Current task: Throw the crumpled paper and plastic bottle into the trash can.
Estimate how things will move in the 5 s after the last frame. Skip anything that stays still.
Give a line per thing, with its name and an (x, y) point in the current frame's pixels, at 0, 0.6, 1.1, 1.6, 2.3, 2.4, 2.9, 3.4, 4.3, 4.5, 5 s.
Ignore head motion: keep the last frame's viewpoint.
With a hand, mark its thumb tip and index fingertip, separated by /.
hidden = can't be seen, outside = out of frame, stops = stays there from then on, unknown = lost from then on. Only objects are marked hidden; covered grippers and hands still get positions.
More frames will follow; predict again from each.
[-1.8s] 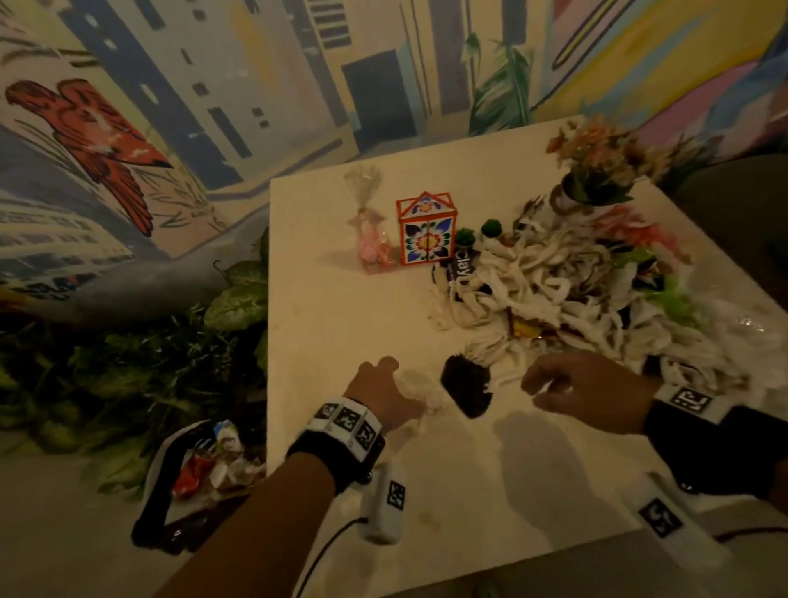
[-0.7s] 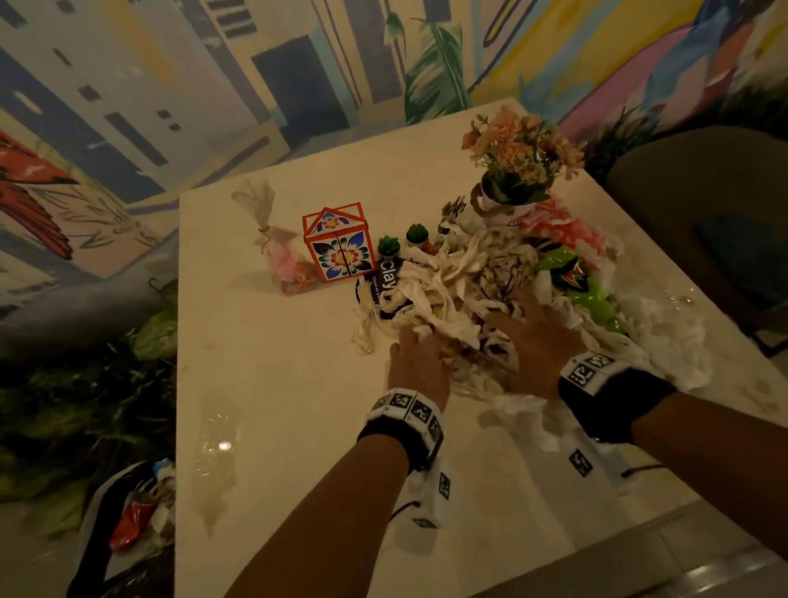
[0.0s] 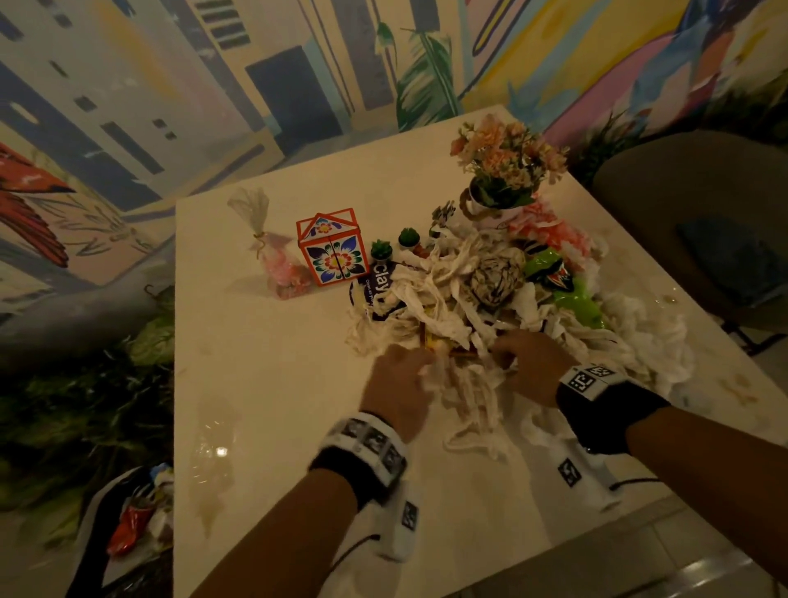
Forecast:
small bunch of white paper strips: (441, 374) (440, 377) (357, 312) (176, 376) (36, 503) (60, 503) (120, 506) (98, 508) hidden hidden hidden
tangled white paper strips: (490, 358) (536, 352) (493, 277) (325, 337) outside (27, 496) (143, 502) (126, 511) hidden hidden hidden
left hand: (411, 377)/(425, 364) (433, 398)/(434, 376) (371, 322)/(367, 313) (186, 374)/(171, 370) (56, 513)/(53, 513) (71, 520)/(74, 513) (142, 512)/(134, 498) (117, 527)/(103, 506) (256, 374)/(246, 375) (295, 359)/(287, 356) (397, 304)/(380, 267)
right hand: (513, 378)/(503, 370) (560, 344)/(555, 340) (517, 260)/(522, 253) (357, 323)/(355, 314) (39, 483)/(21, 477) (63, 488)/(52, 479) (156, 495)/(157, 491) (136, 487)/(151, 468) (406, 387)/(403, 385) (458, 357)/(456, 356) (526, 296)/(528, 290)

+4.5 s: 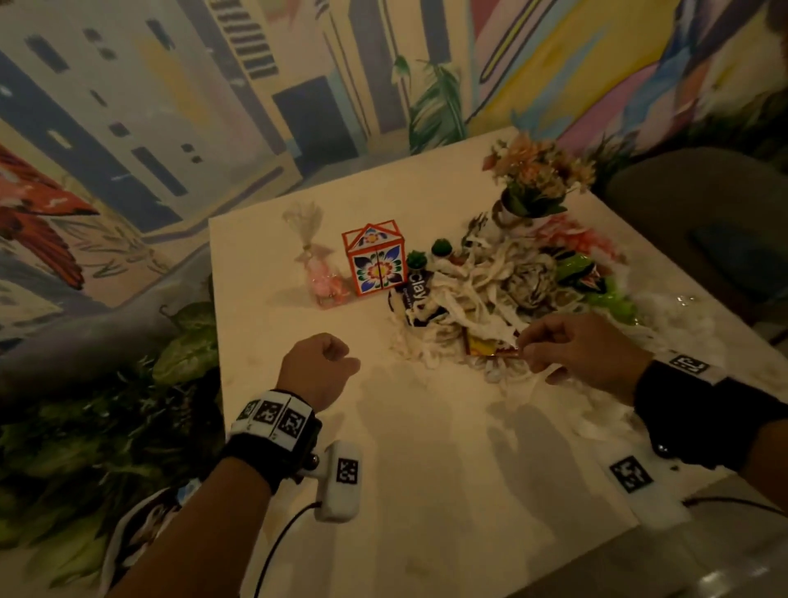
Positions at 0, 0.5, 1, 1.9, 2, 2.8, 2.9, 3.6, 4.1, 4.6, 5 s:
large bundle of white paper strips: (465, 298) (465, 298) (489, 270) (437, 275) (432, 267) (352, 261) (348, 262) (347, 296) (184, 383) (57, 491) (107, 505)
crumpled paper ball: (532, 281) (532, 281) (531, 269) (506, 280) (511, 272) (509, 283) (509, 283) (499, 286) (370, 330) (149, 481) (178, 499)
left hand: (355, 361)/(346, 358) (448, 307)/(427, 273) (506, 288)/(481, 263) (433, 265)/(428, 257) (428, 258)/(424, 243) (349, 255)/(343, 246) (349, 263)/(340, 245) (341, 292)/(333, 269) (159, 373)/(156, 366) (47, 494)/(26, 489) (87, 509)/(65, 507)
right hand: (521, 351)/(518, 350) (576, 294)/(577, 288) (518, 291)/(526, 242) (521, 300)/(509, 271) (524, 294)/(515, 262) (451, 378)/(426, 346) (446, 376)/(426, 344) (471, 285)/(482, 280) (335, 346)/(339, 325) (90, 503)/(111, 485) (141, 504)/(158, 492)

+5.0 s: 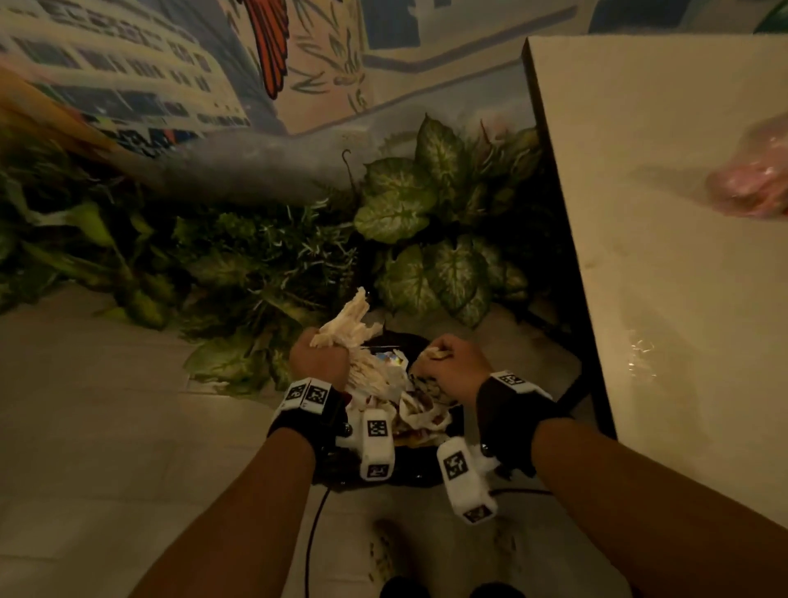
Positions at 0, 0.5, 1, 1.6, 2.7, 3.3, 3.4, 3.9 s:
large bundle of white paper strips: (359, 348) (356, 388) (363, 389) (388, 408) stops
crumpled paper ball: (433, 374) (410, 394) (402, 399) (427, 404) stops
left hand: (334, 343)/(329, 332) (370, 416)/(338, 388) (375, 415)/(338, 372) (430, 346)/(424, 340) outside outside outside outside
right hand: (411, 365)/(423, 358) (405, 405)/(403, 376) (390, 420)/(390, 367) (513, 474)/(491, 434) outside outside outside outside

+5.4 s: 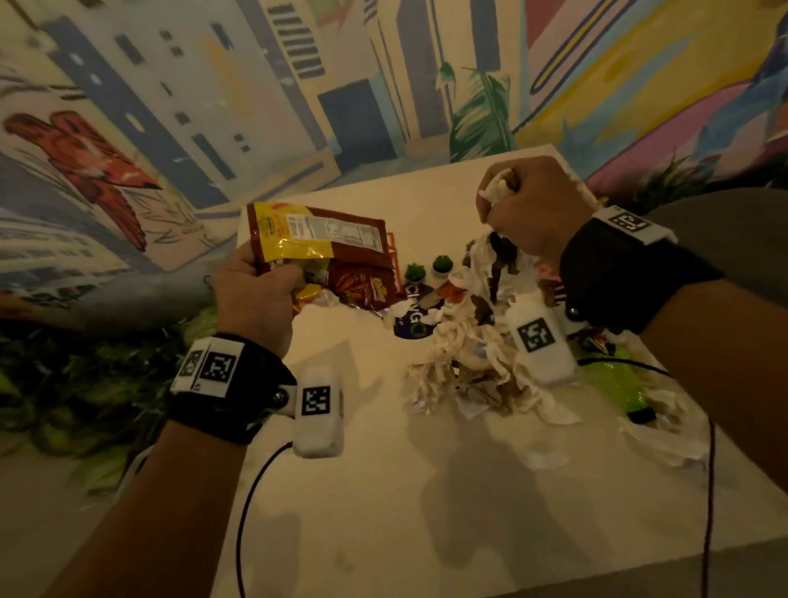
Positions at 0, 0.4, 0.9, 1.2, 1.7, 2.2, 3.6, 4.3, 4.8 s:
red and yellow snack bag: (323, 253) (171, 325) (54, 401) (95, 445) (196, 476) (187, 490) hidden (165, 487) (165, 487)
white paper strips with black scrap: (496, 253) (395, 286) (236, 379) (218, 433) (255, 468) (255, 470) hidden hidden hidden
crumpled white tissue bunch: (474, 370) (474, 370) (474, 370) (474, 370) (474, 370) (474, 370) (474, 370) (474, 370) (489, 357)
left hand: (305, 275)/(306, 240) (158, 342)/(149, 317) (33, 416)/(27, 397) (68, 460)/(72, 446) (167, 497)/(166, 497) (171, 488)/(159, 497) (187, 376)/(187, 375) (413, 388)/(398, 360) (525, 402)/(481, 342)
right hand: (498, 212)/(486, 217) (348, 249)/(327, 262) (135, 355)/(105, 361) (138, 406)/(114, 406) (199, 450)/(193, 462) (183, 481)/(210, 451) (233, 484)/(225, 476) (605, 416)/(601, 403) (537, 418)/(539, 343)

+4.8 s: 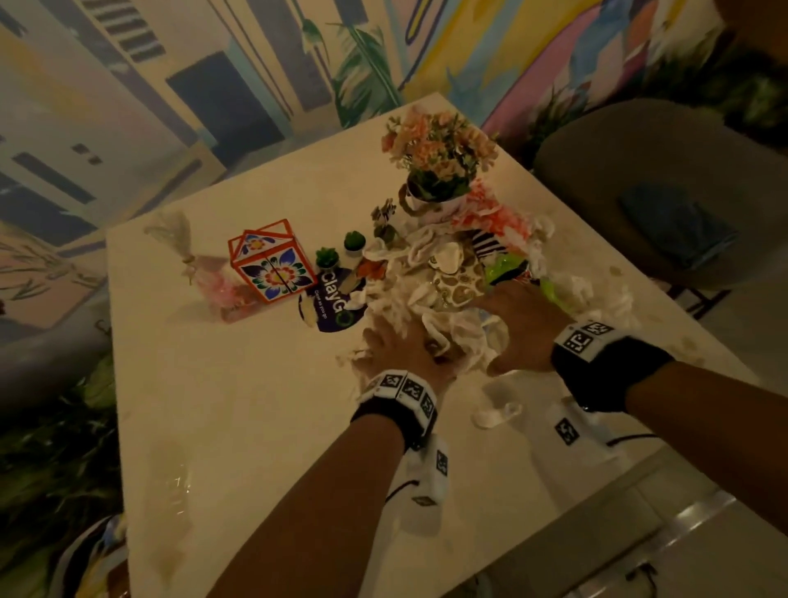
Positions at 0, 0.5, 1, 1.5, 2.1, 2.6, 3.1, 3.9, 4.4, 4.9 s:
crumpled white tissue bunch: (425, 327) (410, 351) (362, 345) (287, 317) (331, 331) (286, 352) (31, 469) (30, 564) (79, 571) (79, 569)
patterned paper with white tissue: (456, 274) (456, 274) (451, 303) (473, 265) (485, 232) (429, 236) (182, 330) (94, 507) (148, 526) (130, 532)
left hand: (469, 363)/(413, 313) (373, 371)/(369, 363) (327, 351)/(320, 340) (255, 317)/(234, 304) (303, 329)/(286, 316) (265, 345)/(242, 336) (37, 455)/outside (31, 566)/(20, 569) (134, 547)/(95, 550) (123, 561)/(113, 553)
right hand: (484, 376)/(469, 298) (466, 358)/(458, 313) (445, 346)/(452, 315) (456, 282)/(455, 250) (461, 246)/(461, 211) (414, 245)/(398, 230) (138, 354)/(113, 349) (71, 511)/(70, 505) (133, 543)/(160, 509) (122, 566)/(154, 504)

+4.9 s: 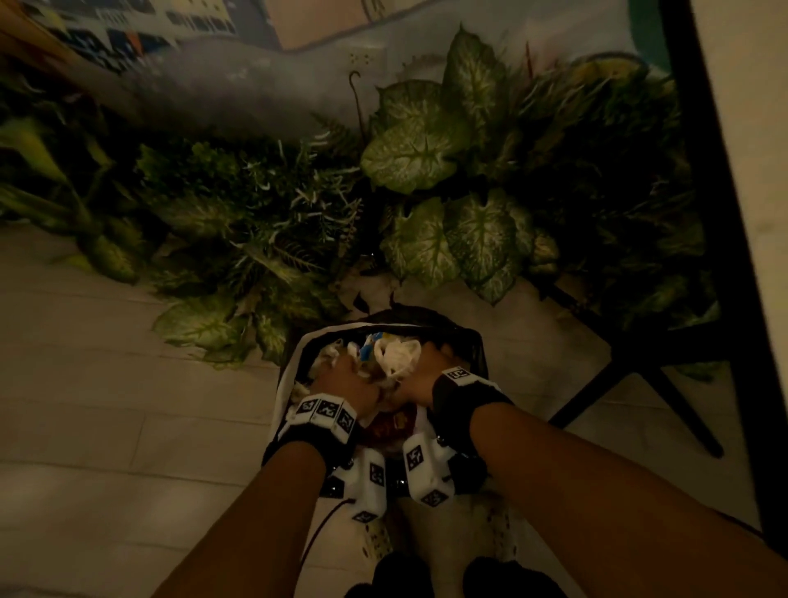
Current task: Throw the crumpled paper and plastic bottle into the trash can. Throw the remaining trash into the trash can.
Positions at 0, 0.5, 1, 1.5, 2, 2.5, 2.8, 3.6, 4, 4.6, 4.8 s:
crumpled white tissue bunch: (339, 367) (408, 378) hidden hidden hidden hidden hidden hidden hidden hidden hidden
patterned paper with white tissue: (396, 358) (434, 373) hidden hidden hidden hidden hidden hidden hidden hidden hidden
left hand: (375, 385)/(349, 363) (386, 347)/(370, 339) outside outside outside outside outside outside outside outside outside
right hand: (392, 397)/(422, 340) (441, 413)/(445, 385) unknown

